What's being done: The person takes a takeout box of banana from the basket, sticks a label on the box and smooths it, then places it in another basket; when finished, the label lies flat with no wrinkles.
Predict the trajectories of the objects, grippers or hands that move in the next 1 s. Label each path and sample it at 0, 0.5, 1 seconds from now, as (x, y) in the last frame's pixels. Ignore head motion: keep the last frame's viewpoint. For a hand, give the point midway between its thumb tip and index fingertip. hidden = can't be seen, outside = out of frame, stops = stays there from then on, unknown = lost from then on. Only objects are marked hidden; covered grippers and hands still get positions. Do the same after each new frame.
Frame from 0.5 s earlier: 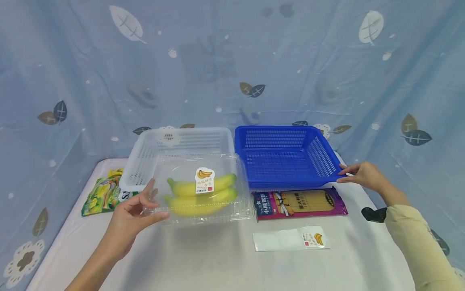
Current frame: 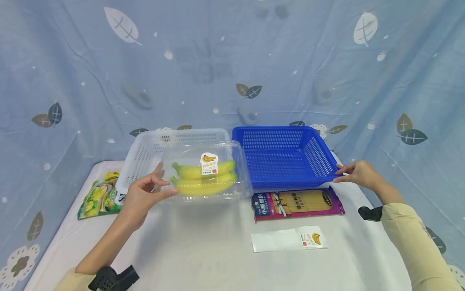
clear plastic box of bananas: (203, 173) (215, 162) hidden
left hand: (172, 193) (187, 177) unknown

